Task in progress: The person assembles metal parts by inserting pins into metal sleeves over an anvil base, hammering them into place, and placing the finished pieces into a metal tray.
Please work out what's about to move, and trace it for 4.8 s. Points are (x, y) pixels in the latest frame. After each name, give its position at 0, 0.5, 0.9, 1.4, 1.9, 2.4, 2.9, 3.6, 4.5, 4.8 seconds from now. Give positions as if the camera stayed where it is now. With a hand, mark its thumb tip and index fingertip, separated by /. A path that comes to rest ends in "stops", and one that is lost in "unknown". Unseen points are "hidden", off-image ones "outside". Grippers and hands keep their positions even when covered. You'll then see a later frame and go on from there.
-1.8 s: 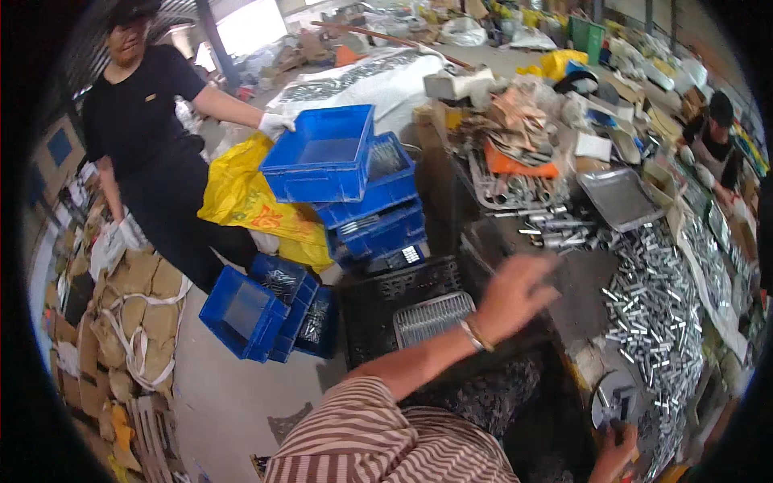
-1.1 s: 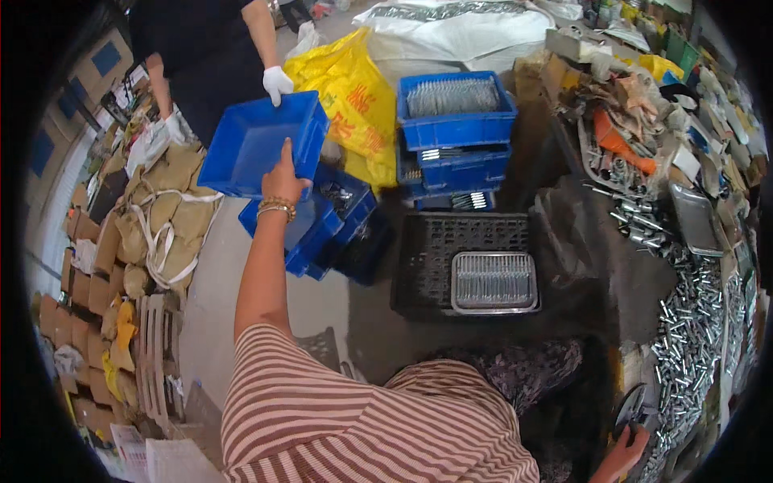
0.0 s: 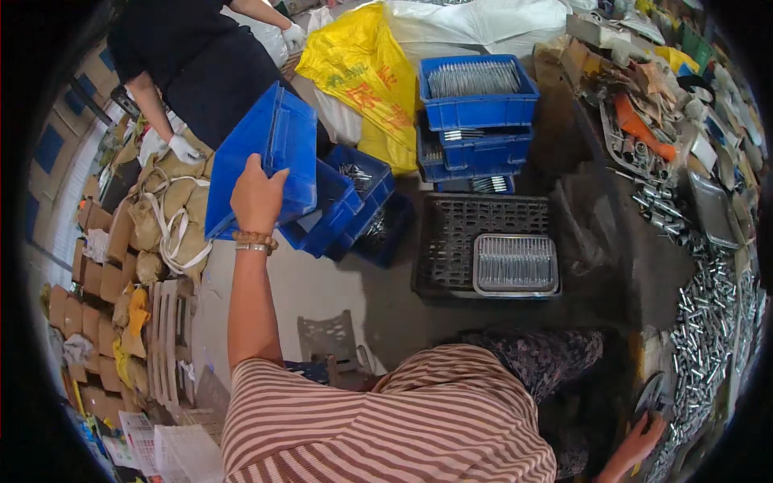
empty blue plastic bin: (266, 163) (270, 186) (287, 182) (256, 298) (378, 276) (378, 286) (385, 296) (384, 297) (481, 265) (481, 265)
left hand: (284, 170)/(258, 163) (298, 162)/(289, 160) (312, 174)/(298, 168) (257, 280)/(237, 274) (364, 287)/(351, 277) (368, 299)/(358, 293) (374, 287)/(365, 289) (371, 278)/(357, 268) (646, 382)/(654, 377) (635, 392)/(642, 387)
right hand: (648, 417)/(656, 414) (648, 412)/(659, 411) (650, 417)/(656, 413) (647, 411)/(656, 409) (651, 417)/(658, 417) (647, 414)/(652, 412) (643, 415)/(650, 413) (638, 414)/(645, 413) (631, 430)/(636, 432) (628, 427)/(635, 427)

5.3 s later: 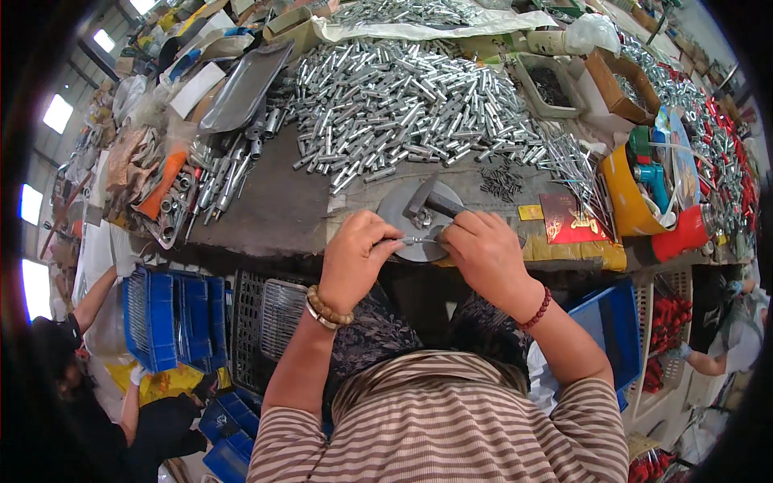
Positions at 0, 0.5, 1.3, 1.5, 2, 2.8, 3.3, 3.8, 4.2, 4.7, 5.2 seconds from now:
dark-handled hammer: (441, 205) (441, 205) (441, 205) (441, 205) (441, 205) hidden hidden (446, 203) (443, 235) (440, 231) (450, 224)
thin metal rod: (429, 242) (425, 239) (444, 237) (440, 239) (416, 243) hidden hidden (438, 237) stops
left hand: (396, 246)/(396, 236) (395, 244)/(398, 235) (397, 244)/(400, 234) (397, 244)/(400, 233) (398, 245)/(398, 241) (413, 240)/(413, 232) (412, 234)/(412, 229) (400, 243)/(401, 236) stops
right hand: (451, 245)/(451, 241) (444, 244)/(440, 239) (500, 190)/(500, 183) (466, 217)/(465, 209) (427, 234)/(404, 204) (449, 232)/(436, 209) (439, 218)/(416, 193) (472, 227)/(467, 203) (478, 262)/(455, 243) (469, 262)/(450, 244) (468, 255)/(458, 225)

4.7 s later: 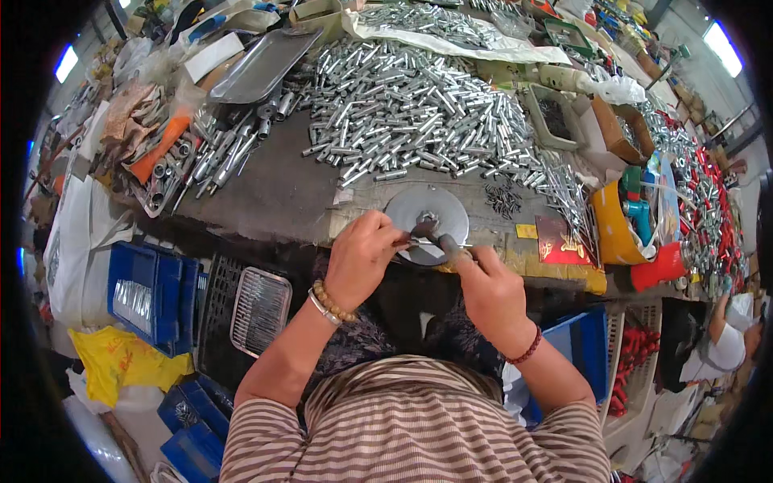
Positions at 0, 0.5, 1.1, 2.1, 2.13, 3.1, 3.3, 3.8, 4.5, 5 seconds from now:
dark-handled hammer: (442, 240) (453, 234) (453, 217) stops
thin metal rod: (440, 244) (437, 246) (422, 275) hidden hidden hidden hidden hidden hidden hidden
short metal sleeve: hidden hidden hidden hidden hidden hidden hidden (341, 178) (407, 239) (412, 247)
thin metal rod: hidden hidden hidden hidden hidden hidden hidden (568, 243) (534, 216) (431, 249)
left hand: (400, 245)/(401, 239) (400, 248)/(402, 240) (391, 257)/(380, 221) (273, 296)/(265, 292) (270, 294)/(263, 290) (228, 244)/(229, 247) (309, 199)/(304, 197) (341, 187)/(334, 180) (404, 243)/(404, 228) (400, 250)/(398, 239)
right hand: (466, 273)/(452, 253) (467, 266)/(462, 237) (434, 298)/(439, 287) (456, 261)/(453, 240) (456, 261)/(454, 241) (449, 272)/(445, 257) (438, 275)/(434, 261) (565, 251)/(571, 242) (549, 237)/(557, 232) (442, 263)/(444, 246)

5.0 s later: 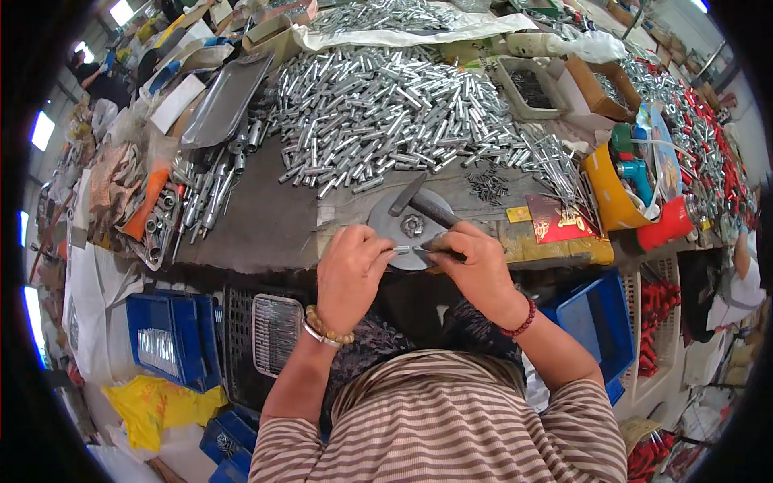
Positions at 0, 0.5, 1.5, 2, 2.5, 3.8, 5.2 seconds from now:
dark-handled hammer: (431, 209) (431, 209) (431, 209) (431, 209) (431, 209) (450, 230) (442, 223)
short metal sleeve: (402, 250) (404, 249) (404, 250) (404, 251) (406, 250) (404, 251) (378, 259)
thin metal rod: (422, 249) (420, 248) (431, 249) (437, 249) (418, 250) (439, 253) (399, 297)
right hand: (436, 260)/(434, 243) (437, 255)/(437, 247) (508, 211)/(512, 206) (498, 208)/(502, 198) (415, 243)/(406, 218) (477, 267)/(464, 251) (406, 317)/(405, 302)

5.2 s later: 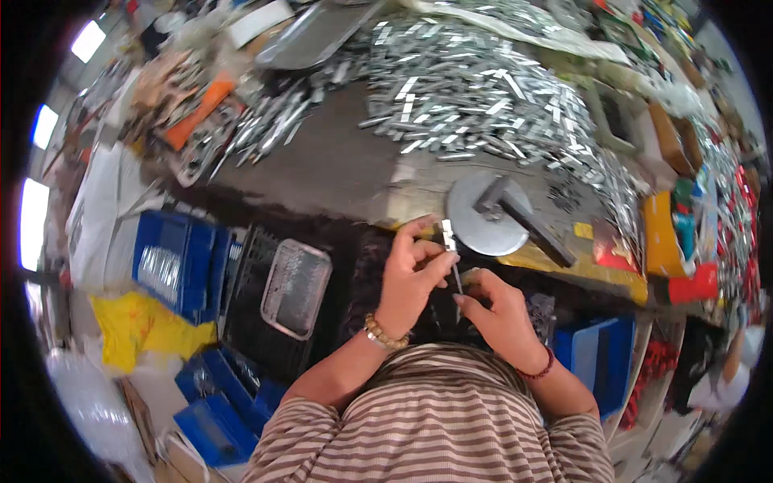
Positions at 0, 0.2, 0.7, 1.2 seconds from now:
short metal sleeve: (448, 235) (397, 225) hidden hidden
short metal sleeve: (448, 235) (397, 225) hidden hidden
thin metal rod: (458, 280) (413, 271) hidden hidden
left hand: (449, 256)/(432, 220) (397, 246)/(380, 220) (302, 264)/(293, 260) (303, 256)/(294, 255)
right hand: (458, 302)/(461, 287) (494, 273)/(496, 241) (516, 252)/(518, 226) (518, 252)/(520, 227)

